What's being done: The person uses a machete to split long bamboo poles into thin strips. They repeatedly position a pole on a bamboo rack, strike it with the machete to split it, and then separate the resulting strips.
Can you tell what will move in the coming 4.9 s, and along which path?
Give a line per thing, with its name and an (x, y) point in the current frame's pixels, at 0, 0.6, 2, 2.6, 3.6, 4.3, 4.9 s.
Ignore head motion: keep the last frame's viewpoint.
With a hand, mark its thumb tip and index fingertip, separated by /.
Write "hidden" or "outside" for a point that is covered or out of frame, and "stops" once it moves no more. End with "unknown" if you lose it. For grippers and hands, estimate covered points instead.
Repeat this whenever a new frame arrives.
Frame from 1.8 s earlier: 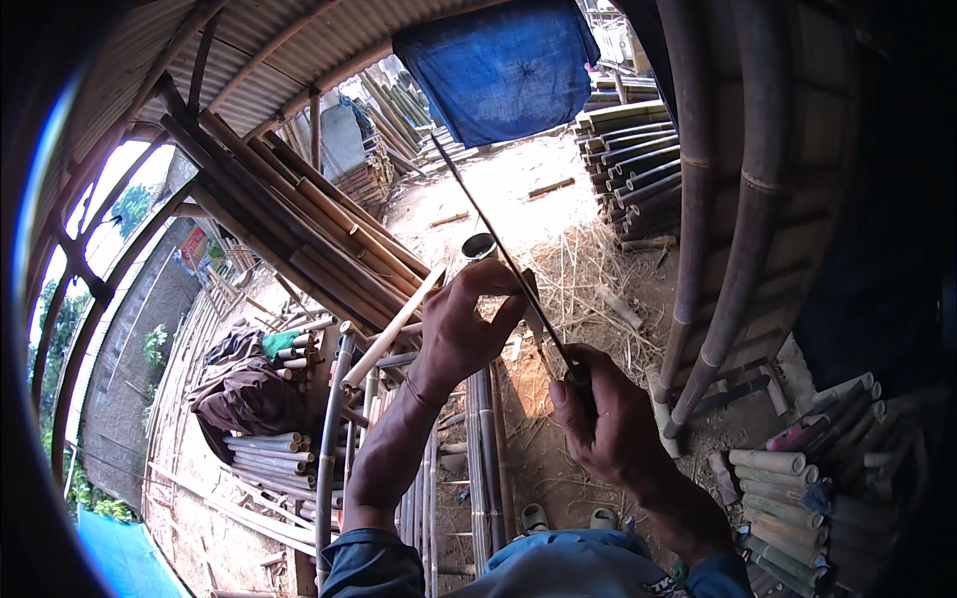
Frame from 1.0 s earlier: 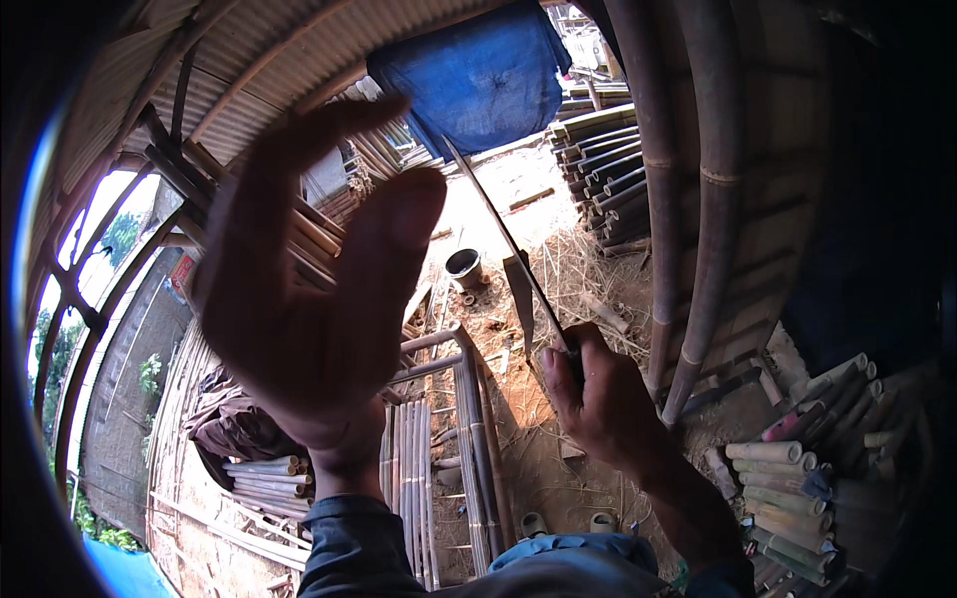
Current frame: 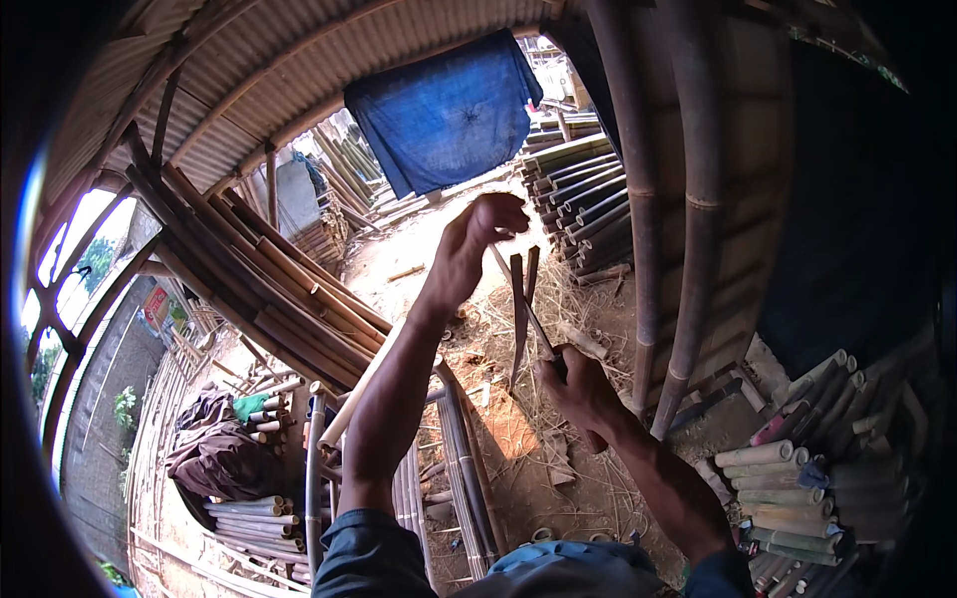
machete: (531, 317) (453, 228) (473, 353) (548, 396) (563, 436) (557, 415) (543, 431)
long split bamboo strip: (519, 314) (432, 271) (380, 306) (484, 306) (500, 294) (534, 337) (504, 350)
thin split bamboo strip: (531, 284) (465, 242) (464, 281) (561, 304) (561, 306) (570, 336) (552, 347)
left hand: (524, 221)/(524, 205) (422, 128)/(416, 132) (374, 216)/(365, 202) (470, 198)/(490, 217) (482, 214)/(484, 208) (547, 354)/(544, 357) (530, 353)/(529, 358)
right hand: (541, 363)/(556, 365) (460, 257)/(479, 247) (473, 383)/(495, 385) (559, 430)/(577, 433) (554, 445)/(561, 452) (556, 430)/(566, 437) (543, 445)/(553, 454)

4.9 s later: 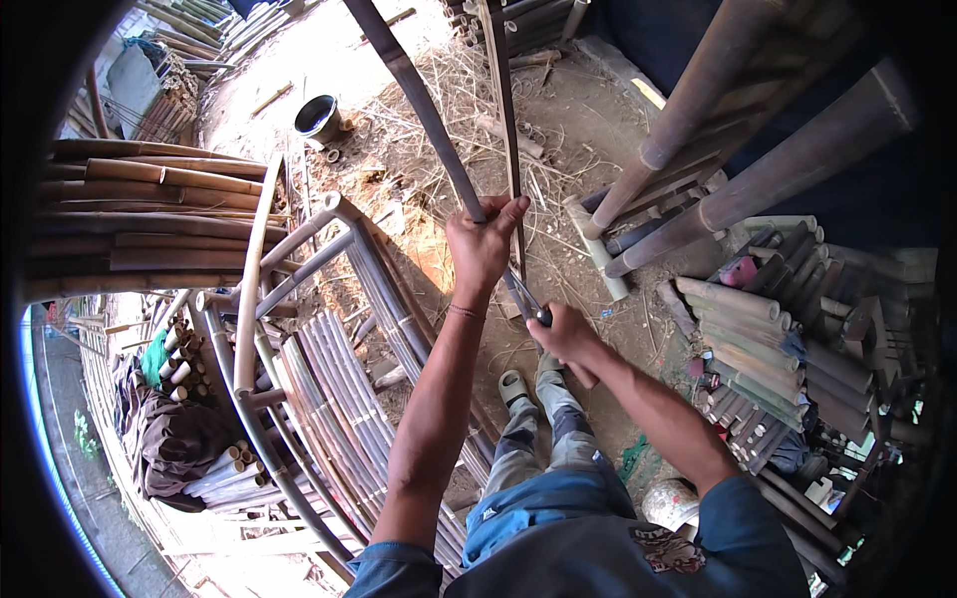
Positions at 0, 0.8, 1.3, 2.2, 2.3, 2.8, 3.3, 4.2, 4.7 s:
machete: (528, 299) (533, 293) (539, 333) (541, 329) (524, 330) (510, 365) (356, 391) (574, 281) (467, 271)
long split bamboo strip: (467, 194) (468, 205) (459, 194) (380, 429) (366, 468) (432, 556) outside (416, 279) (481, 231)
thin split bamboo strip: (513, 164) (506, 190) (493, 193) (409, 424) (396, 472) (428, 536) (306, 575) hidden hidden
left hand: (521, 199)/(514, 205) (509, 197)/(504, 199) (499, 182)/(493, 183) (181, 485)/(182, 483) (186, 531)/(178, 517) outside outside (323, 356)/(366, 346) (438, 298)/(449, 284)
right hand: (534, 322)/(548, 330) (548, 303)/(557, 296) (541, 345)/(552, 352) (543, 368)/(551, 371) (538, 370)/(547, 365) (548, 386)/(557, 373) (377, 408)/(395, 403) (611, 322)/(611, 307) (519, 299)/(530, 294)

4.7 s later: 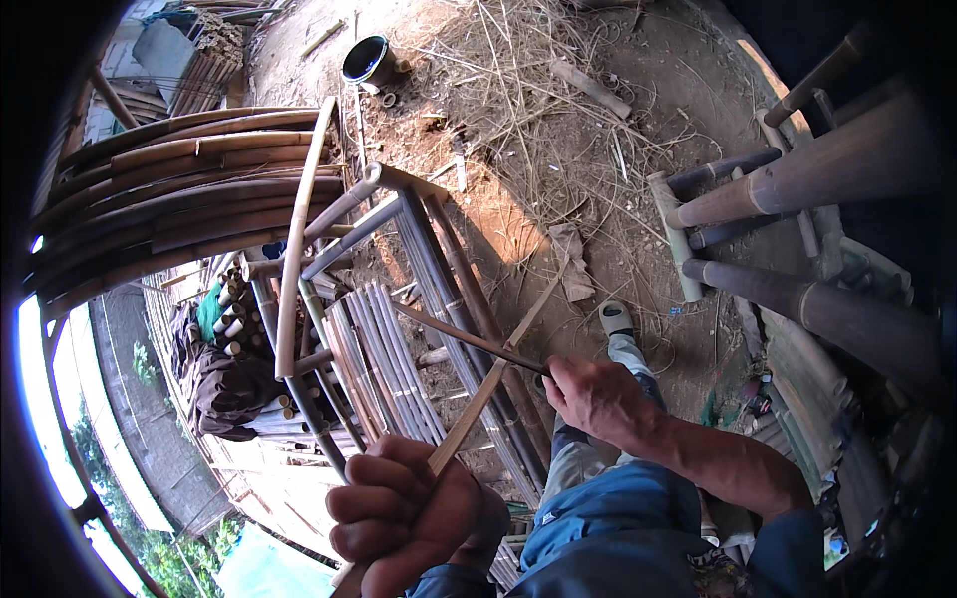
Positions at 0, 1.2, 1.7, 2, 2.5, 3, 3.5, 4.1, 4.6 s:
machete: (490, 348) (525, 291) (564, 278) (562, 273) (535, 280) (565, 262) (559, 271) (566, 263) (576, 265)
long split bamboo strip: (461, 428) (535, 286) (528, 283) (518, 284) (517, 295) (517, 292) (518, 291) stops
left hand: outside/(398, 530) (497, 330)/(508, 326) (487, 315)/(489, 330) (471, 298)/(473, 322) (472, 327)/(475, 329) (459, 322)/(468, 321) (449, 317)/(462, 315) (442, 320)/(457, 320) (442, 320)/(452, 329)
right hand: (544, 394)/(559, 388) (559, 310)/(565, 304) (586, 296)/(593, 294) (580, 288)/(586, 288) (568, 283)/(572, 283) (579, 277)/(584, 277) (569, 279)/(578, 282) (577, 276)/(582, 275) (587, 281)/(594, 282)

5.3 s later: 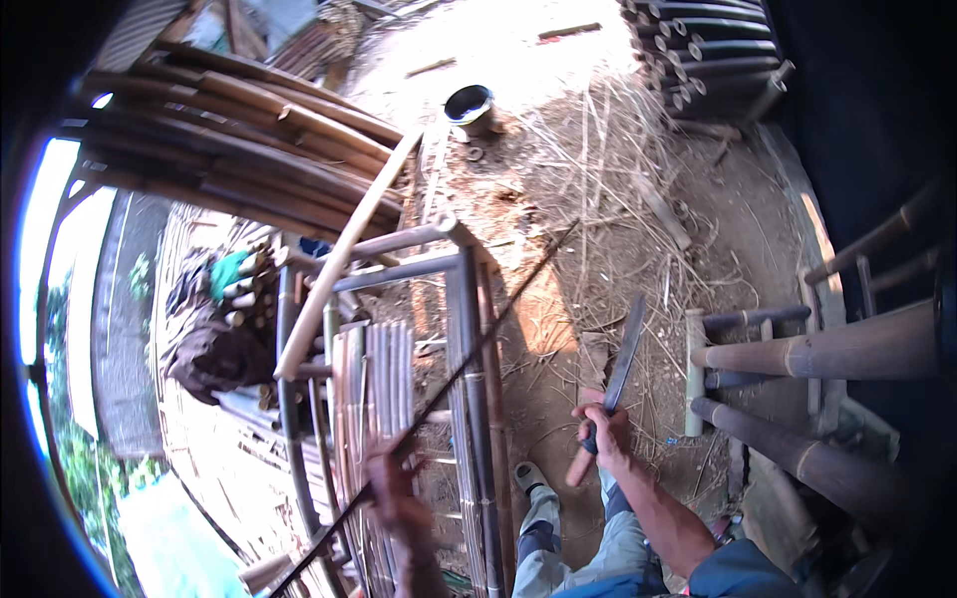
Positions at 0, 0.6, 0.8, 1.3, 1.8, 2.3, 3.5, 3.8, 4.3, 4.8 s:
machete: (618, 377) (459, 470) (389, 487) (336, 555) (320, 522) (356, 460) (332, 530) (330, 491) (373, 175) (476, 312)
long split bamboo strip: (426, 411) (453, 508) (404, 528) (347, 541) (359, 548) (393, 528) (345, 556) (363, 555) (442, 542) (385, 515)
left hand: (361, 469)/(372, 447) (440, 577)/(441, 550) (415, 586)/(434, 566) (377, 597)/(378, 577) outside outside outside outside outside outside
right hand: (590, 403)/(585, 395) (435, 505)/(447, 508) (402, 531)/(430, 515) (369, 595)/(402, 575) (354, 572)/(390, 544) (388, 496)/(437, 458) (361, 563)/(396, 523) (366, 528)/(409, 493) (417, 252)/(526, 244) (411, 308)/(515, 322)

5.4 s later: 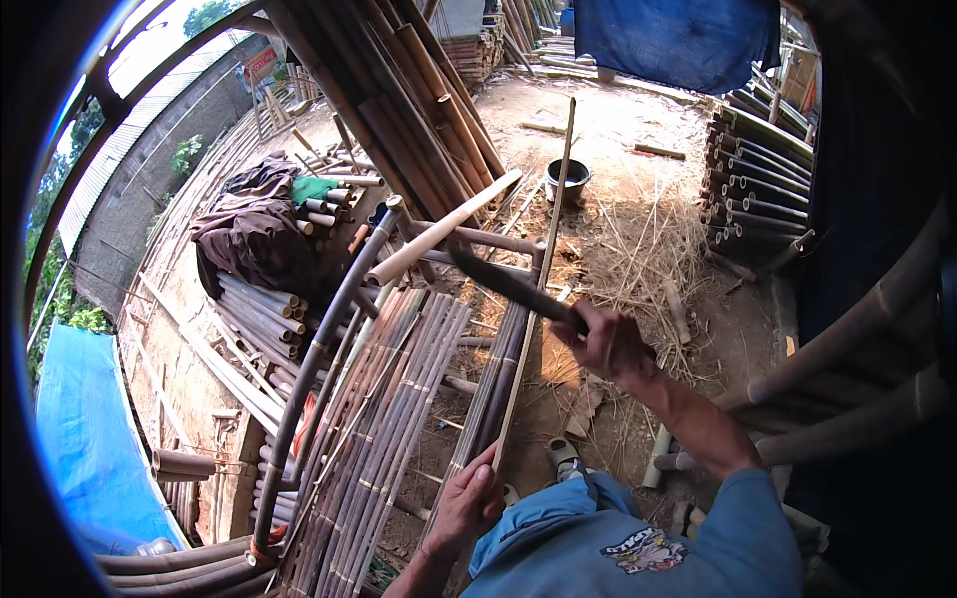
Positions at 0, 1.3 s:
machete: (526, 296) (546, 287)
left hand: (487, 468)/(504, 444) (493, 478)/(502, 464)
right hand: (549, 342)/(579, 335) (572, 310)/(598, 306)

